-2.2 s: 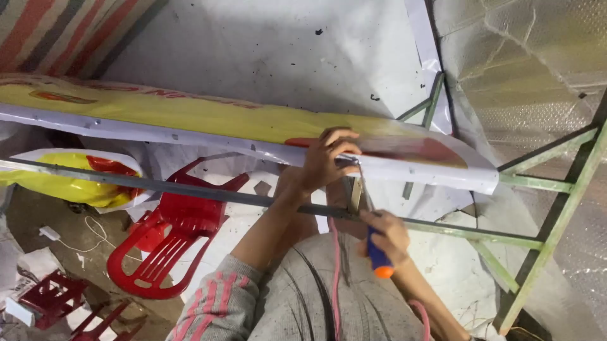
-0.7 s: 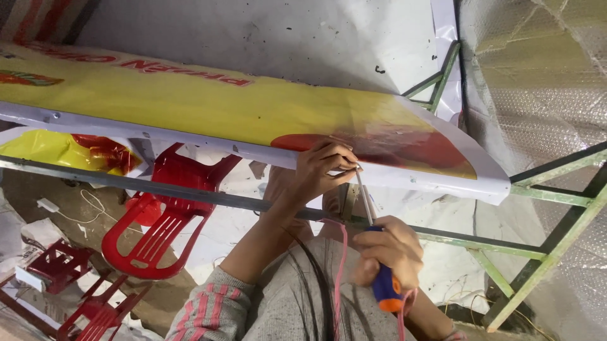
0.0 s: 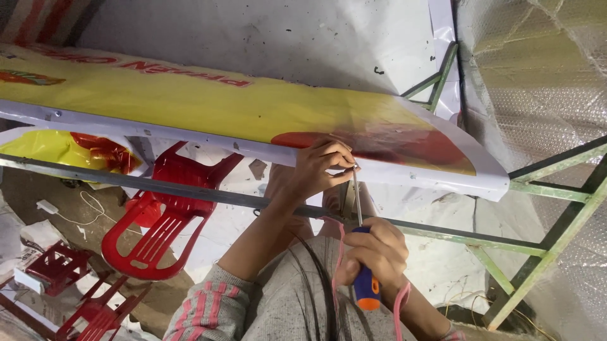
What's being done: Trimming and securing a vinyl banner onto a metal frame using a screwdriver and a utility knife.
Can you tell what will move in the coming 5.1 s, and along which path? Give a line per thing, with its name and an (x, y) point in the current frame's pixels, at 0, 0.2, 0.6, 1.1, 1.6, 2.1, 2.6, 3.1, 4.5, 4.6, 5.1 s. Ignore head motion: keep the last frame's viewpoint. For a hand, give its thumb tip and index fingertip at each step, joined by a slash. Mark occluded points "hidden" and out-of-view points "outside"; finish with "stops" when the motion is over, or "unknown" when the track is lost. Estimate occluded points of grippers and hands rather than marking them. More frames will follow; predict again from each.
screwdriver with blue and orange handle: (362, 250) (377, 248) (349, 248) (360, 251) (358, 250) (358, 246) (347, 247) (376, 247) (366, 238) (390, 233) (375, 245)
right hand: (346, 250)/(350, 253) (363, 247)/(364, 247) (326, 249)/(337, 251) (345, 251)/(350, 252) (344, 256)/(347, 254) (343, 248)/(347, 249) (331, 250)/(334, 251) (365, 252)/(362, 247) (357, 236)/(353, 239) (379, 231)/(376, 239) (363, 248)/(361, 246)

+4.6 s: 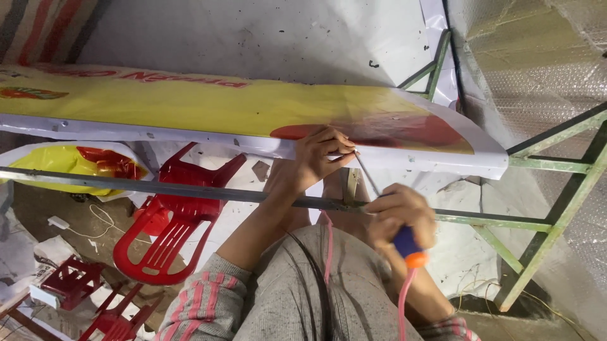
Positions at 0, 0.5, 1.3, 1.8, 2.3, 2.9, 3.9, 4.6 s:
screwdriver with blue and orange handle: (391, 216) (378, 230) (436, 222) (382, 177) (388, 152) (379, 175) (383, 179) (382, 181)
left hand: (354, 149)/(350, 152) (353, 152)/(349, 153) (350, 147)/(348, 143) (349, 148)/(346, 143) (345, 135)/(342, 130) (355, 140)/(356, 135) (348, 137)/(354, 139) (346, 139)/(354, 143)
right hand: (380, 214)/(378, 224) (366, 233)/(365, 234) (429, 187)/(437, 206) (373, 172)/(372, 158) (382, 160)/(381, 147) (369, 170)/(366, 164) (367, 164)/(366, 160) (372, 166)/(367, 162)

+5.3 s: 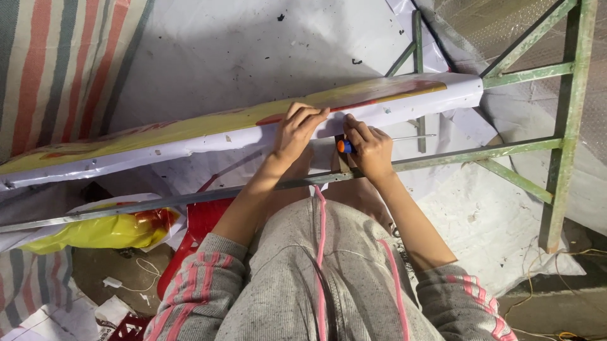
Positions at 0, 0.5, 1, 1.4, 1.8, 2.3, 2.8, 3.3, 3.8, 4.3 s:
screwdriver with blue and orange handle: (365, 143) (365, 143) (364, 147) (362, 146) (364, 146) (364, 146) (361, 148) (378, 152) (391, 171) (369, 170)
left hand: (322, 115)/(329, 111) (322, 116)/(331, 112) (326, 116)/(326, 119) (322, 118)/(328, 114) (322, 119)/(327, 117) (323, 119)/(328, 117) (326, 123)/(325, 124) (334, 123)/(330, 122) (338, 129)/(335, 123) (341, 128)/(337, 125)
right hand: (347, 131)/(345, 128) (348, 131)/(346, 129) (347, 133)/(346, 131) (346, 132)/(344, 130) (346, 134)/(345, 131) (346, 135)/(344, 130) (344, 137)/(344, 135) (366, 148)/(363, 133) (397, 176)/(402, 170) (368, 170)/(375, 165)

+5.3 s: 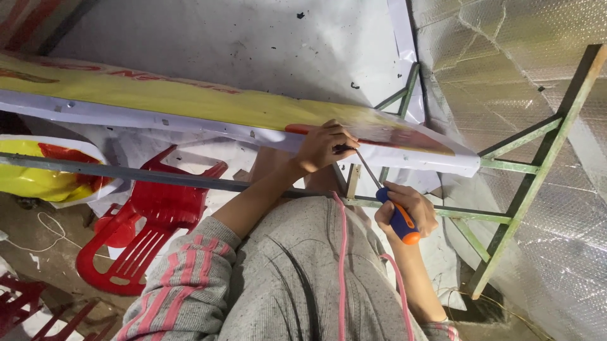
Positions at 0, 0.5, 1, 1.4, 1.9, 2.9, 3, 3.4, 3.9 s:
screwdriver with blue and orange handle: (388, 201) (388, 200) (388, 201) (388, 202) (383, 200) (399, 179) (401, 178) (394, 176) (397, 175)
right hand: (390, 199)/(391, 197) (389, 197)/(388, 197) (387, 198)/(389, 196) (386, 200)/(388, 197) (379, 194)/(384, 194) (399, 196)/(436, 156) (402, 192)/(438, 170) (398, 192)/(405, 177) (409, 200)/(401, 177)

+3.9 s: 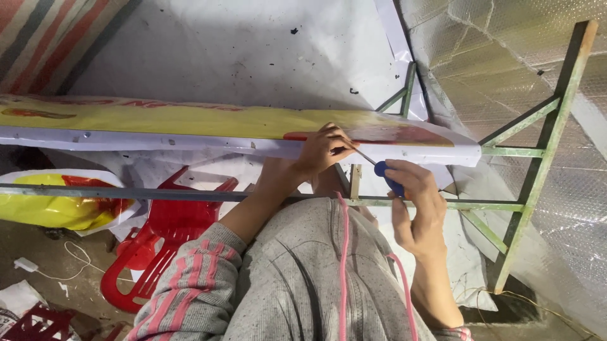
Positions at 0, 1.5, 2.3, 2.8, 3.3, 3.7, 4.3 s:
screwdriver with blue and orange handle: (383, 170) (383, 185) (385, 181) (384, 192) (386, 193) (375, 196) (380, 191)
left hand: (354, 150)/(351, 149) (351, 153)/(355, 134) (352, 156)/(354, 135) (350, 155)/(353, 132) (351, 157)/(352, 133) (348, 158)/(350, 138) (358, 165)/(356, 155)
right hand: (397, 194)/(387, 173) (413, 222)/(388, 197) (405, 221)/(399, 198) (385, 193)/(396, 204) (389, 197)/(398, 199) (380, 214)/(381, 197) (403, 207)/(386, 173)

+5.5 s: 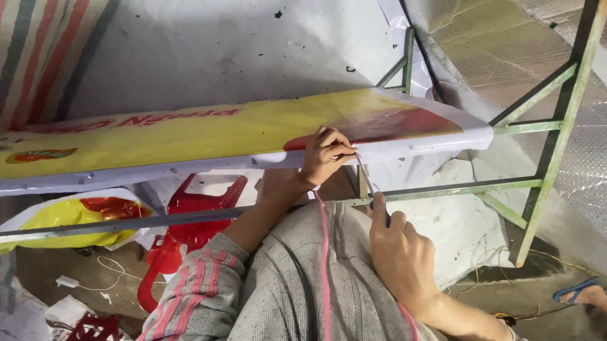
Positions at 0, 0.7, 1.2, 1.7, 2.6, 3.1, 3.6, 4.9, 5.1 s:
screwdriver with blue and orange handle: (377, 205) (376, 204) (379, 195) (375, 201) (375, 199) (391, 169) (383, 165) (383, 152) (381, 148)
left hand: (358, 152)/(354, 151) (357, 149)/(352, 151) (356, 156)/(354, 145) (354, 154)/(351, 151) (352, 152)/(351, 147) (357, 150)/(353, 143) (354, 148)/(352, 145) (355, 142)/(353, 140) (352, 139)/(352, 140)
right hand: (390, 216)/(383, 189) (390, 222)/(380, 192) (364, 205)/(391, 177) (376, 211)/(387, 184) (385, 213)/(382, 183) (395, 174)/(399, 164) (390, 159)/(397, 169) (399, 152)/(368, 145) (391, 145)/(376, 138)

